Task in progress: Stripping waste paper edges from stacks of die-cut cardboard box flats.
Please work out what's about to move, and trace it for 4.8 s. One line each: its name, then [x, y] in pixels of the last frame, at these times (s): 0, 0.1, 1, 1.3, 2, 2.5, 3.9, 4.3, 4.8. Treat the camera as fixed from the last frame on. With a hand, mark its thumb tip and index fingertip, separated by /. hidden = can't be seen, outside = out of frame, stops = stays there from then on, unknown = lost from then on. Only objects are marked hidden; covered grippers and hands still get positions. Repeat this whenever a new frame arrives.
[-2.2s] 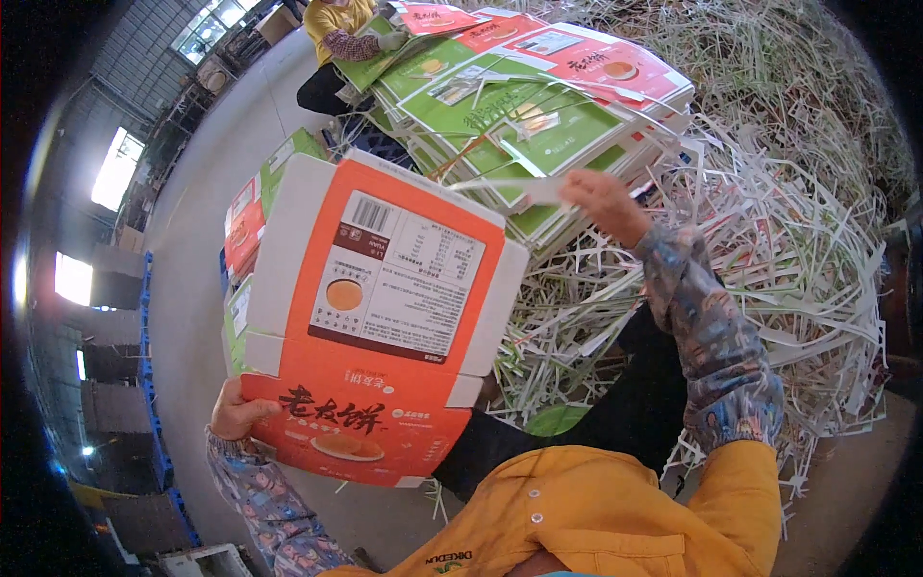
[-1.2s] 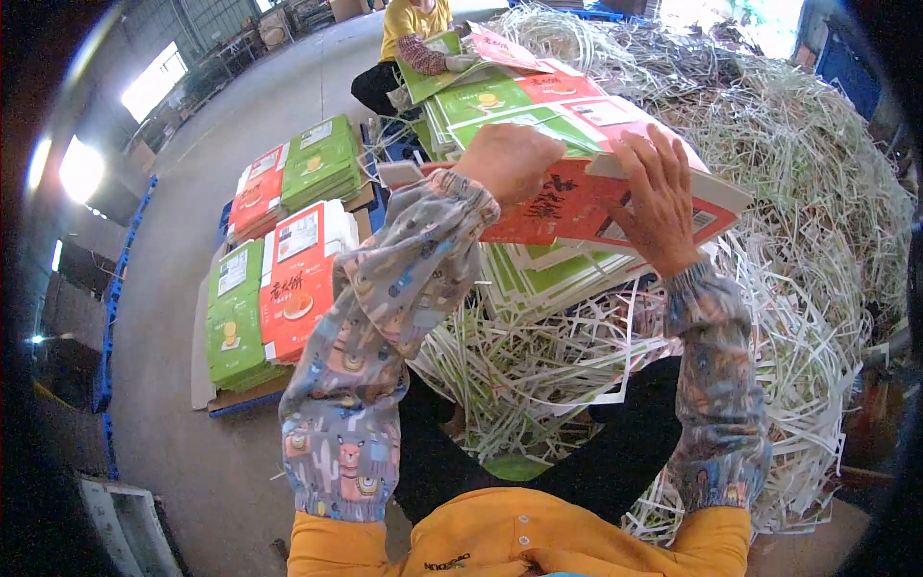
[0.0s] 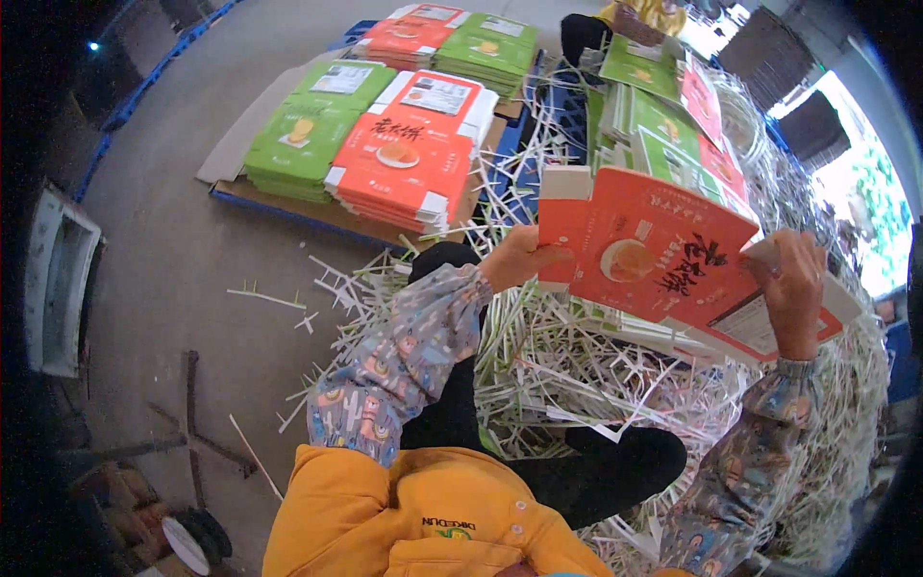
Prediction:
bunch of red box flats: [699, 267] [688, 223] [412, 137] stops
bunch of green-and-red die-cut sheets: [695, 173] [695, 173] [695, 173] [695, 173] [695, 173] [695, 173] [695, 173] [695, 173] [706, 245]
tangle of thin paper strips: [675, 246] [675, 246] [675, 246] [675, 246] [675, 246] [675, 246] [638, 402] [614, 378] [614, 378]
left hand: [568, 256]/[572, 240] [547, 239]/[548, 221] [378, 173]/[371, 172] [381, 174]/[376, 175] [392, 185]/[389, 185] [578, 222]/[576, 209] [601, 253]/[603, 250] [632, 290]/[636, 285] [639, 288]/[644, 284]
right hand: [754, 258]/[776, 241] [757, 203]/[774, 177] [597, 313]/[603, 300] [595, 328]/[601, 318] [652, 348]/[664, 338] [725, 299]/[755, 295] [686, 418]/[692, 407] [665, 315]/[660, 313] [669, 303]/[661, 301]

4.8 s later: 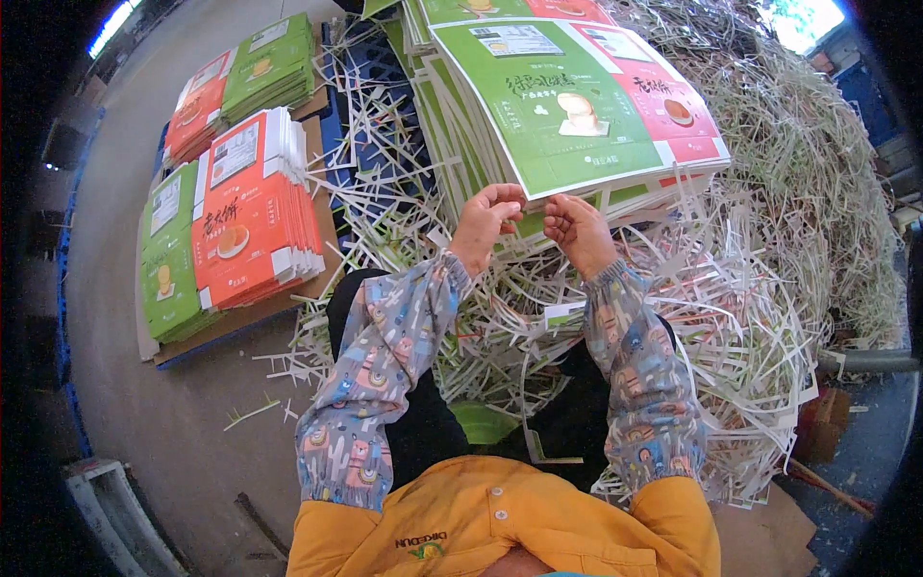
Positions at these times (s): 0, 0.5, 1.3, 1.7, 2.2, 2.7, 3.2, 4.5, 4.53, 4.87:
bunch of green-and-red die-cut sheets: [588, 95] [589, 93] [589, 92] [589, 93] [591, 91] [590, 83] [601, 87] [581, 125] stops
left hand: [515, 205]/[521, 195] [512, 206]/[520, 192] [524, 213]/[526, 204] [526, 213]/[527, 204] [524, 195]/[530, 188] [518, 184]/[528, 184] [481, 170]/[496, 178] [508, 180]/[520, 180] [511, 183]/[521, 182] [503, 192]/[508, 186]
right hand: [564, 196]/[555, 198] [576, 170]/[568, 172] [577, 171]/[572, 176] [576, 172]/[573, 177] [582, 181]/[576, 186] [565, 163]/[562, 160] [615, 160]/[611, 152] [563, 240]/[555, 226] [561, 240]/[553, 226] [597, 234]/[577, 224]

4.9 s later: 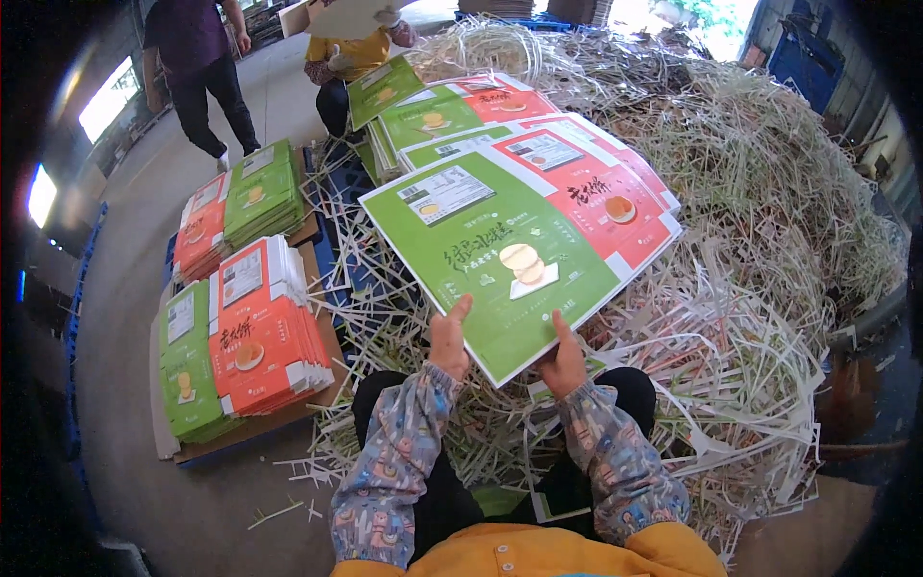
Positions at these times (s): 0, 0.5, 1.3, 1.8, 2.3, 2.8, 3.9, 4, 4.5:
bunch of green-and-red die-cut sheets: [531, 224] [520, 231] [509, 227] [515, 229] [526, 238] [532, 245] [516, 238] [513, 241] [519, 251]
bundle of green-white edge strips: hidden hidden hidden hidden hidden hidden [433, 317] [434, 319] [480, 368]
left hand: [469, 299]/[474, 292] [488, 341]/[487, 328] [493, 341]/[494, 327] [491, 342]/[493, 327] [487, 341]/[488, 327] [489, 348]/[484, 328] [509, 384]/[513, 358] [513, 396]/[519, 373] [519, 405]/[522, 384]
right hand: [553, 316]/[539, 311] [561, 327]/[541, 325] [570, 338]/[551, 331] [563, 344]/[557, 332] [590, 333]/[594, 312] [602, 302]/[602, 298] [558, 312]/[545, 309] [560, 307]/[550, 304] [597, 293]/[578, 283]

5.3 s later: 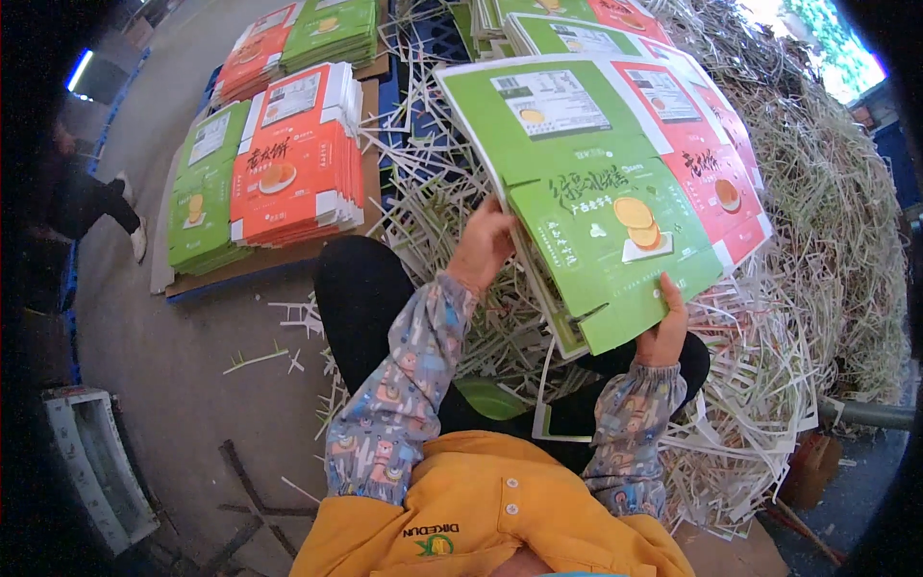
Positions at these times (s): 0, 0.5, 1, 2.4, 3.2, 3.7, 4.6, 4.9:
bundle of green-white edge strips: [537, 281] [533, 269] [523, 290] [511, 265] [509, 276] [515, 282] [563, 363] [567, 351]
left hand: [512, 204]/[526, 198] [506, 193]/[513, 197] [509, 190]/[520, 191] [446, 113]/[456, 117] [430, 86]/[447, 94] [425, 66]/[431, 79] [519, 262]/[541, 260] [519, 261]/[521, 248]
right hand: [668, 276]/[660, 263] [680, 278]/[668, 265] [676, 288]/[663, 273] [682, 290]/[662, 275] [681, 298]/[667, 282] [689, 301]/[672, 283] [626, 292]/[618, 276] [627, 307]/[612, 308]

